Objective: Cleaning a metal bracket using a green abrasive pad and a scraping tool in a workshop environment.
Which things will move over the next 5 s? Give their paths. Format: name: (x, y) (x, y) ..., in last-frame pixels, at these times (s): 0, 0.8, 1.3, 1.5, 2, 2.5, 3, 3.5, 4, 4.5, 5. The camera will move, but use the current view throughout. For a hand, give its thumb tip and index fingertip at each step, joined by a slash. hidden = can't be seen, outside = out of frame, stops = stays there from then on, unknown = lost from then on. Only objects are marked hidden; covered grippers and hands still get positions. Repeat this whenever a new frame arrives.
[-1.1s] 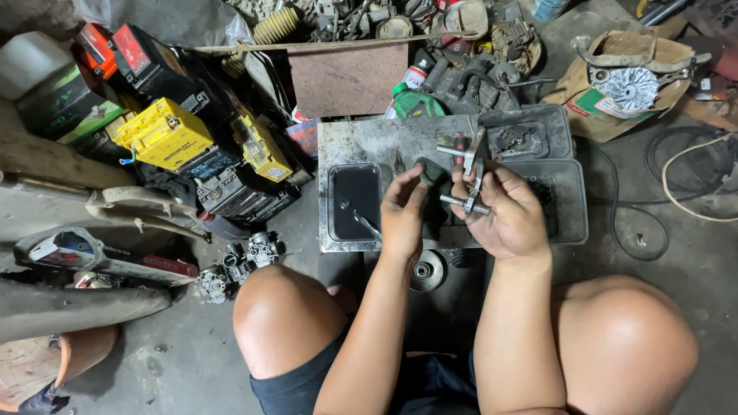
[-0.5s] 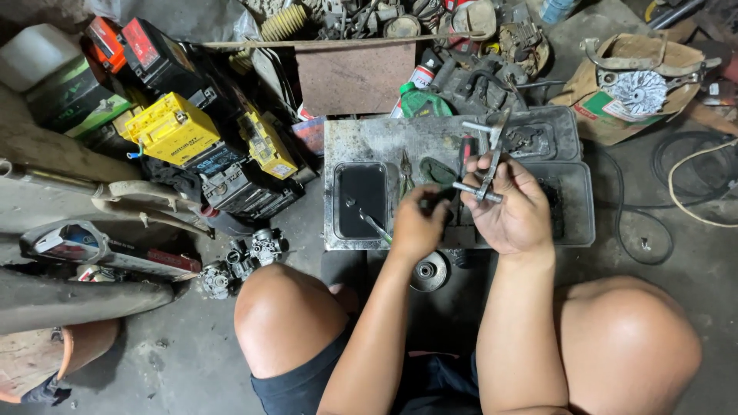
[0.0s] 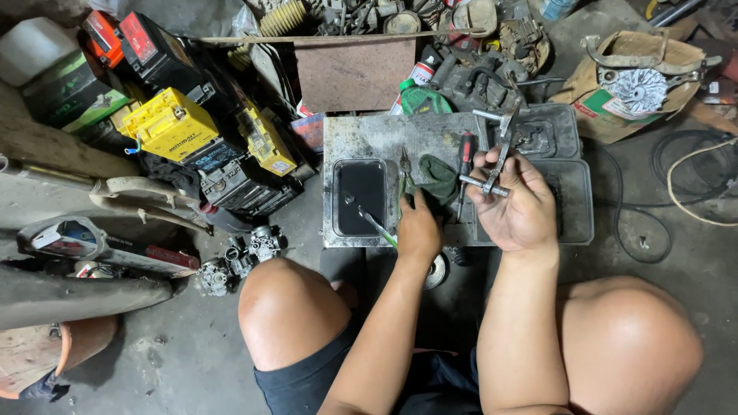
metal bracket with two pins: (502, 154) (516, 152) (503, 151) (499, 152) (488, 150) (473, 151) (450, 151) (442, 151) (438, 152) (448, 151) (441, 167)
green abrasive pad: (438, 178) (448, 182) (439, 185) (445, 178) (459, 182) (438, 193) (433, 174) (422, 175) (411, 173) (398, 182) (403, 189)
left hand: (440, 218)/(415, 193) (435, 202)/(431, 198) (428, 173)/(413, 166) (437, 176)/(421, 158) (458, 202)/(453, 163) (444, 197)/(427, 167) (428, 193)/(408, 152) (429, 195)/(403, 148) (416, 192)/(371, 148) (378, 180)/(357, 162) (389, 174)/(372, 165)
right hand: (511, 161)/(494, 159) (525, 164)/(509, 163) (515, 166)/(504, 166) (509, 164)/(497, 161) (499, 162)/(489, 156) (478, 170)/(468, 164) (457, 172)/(452, 163) (448, 177)/(450, 159) (446, 179)/(449, 159) (460, 169)/(460, 154) (457, 180)/(453, 166)

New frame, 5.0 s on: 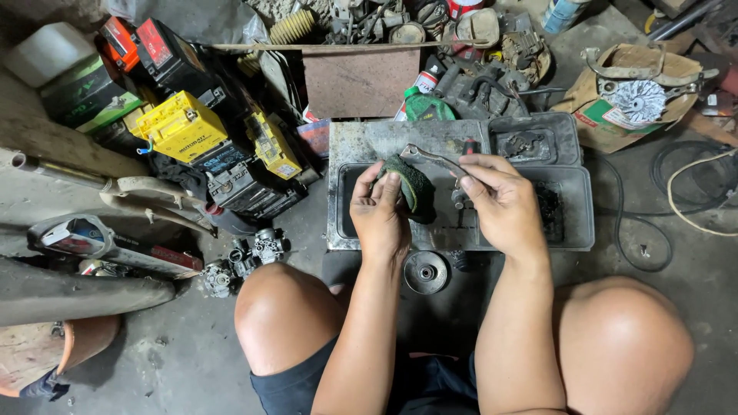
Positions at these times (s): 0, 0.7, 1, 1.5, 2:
metal bracket with two pins: (449, 166) (465, 152) (451, 168) (459, 160) (454, 169)
right hand: (464, 179)/(460, 165) (483, 167)/(473, 161) (467, 175)/(461, 167) (481, 166)/(468, 164) (473, 178)/(460, 172)

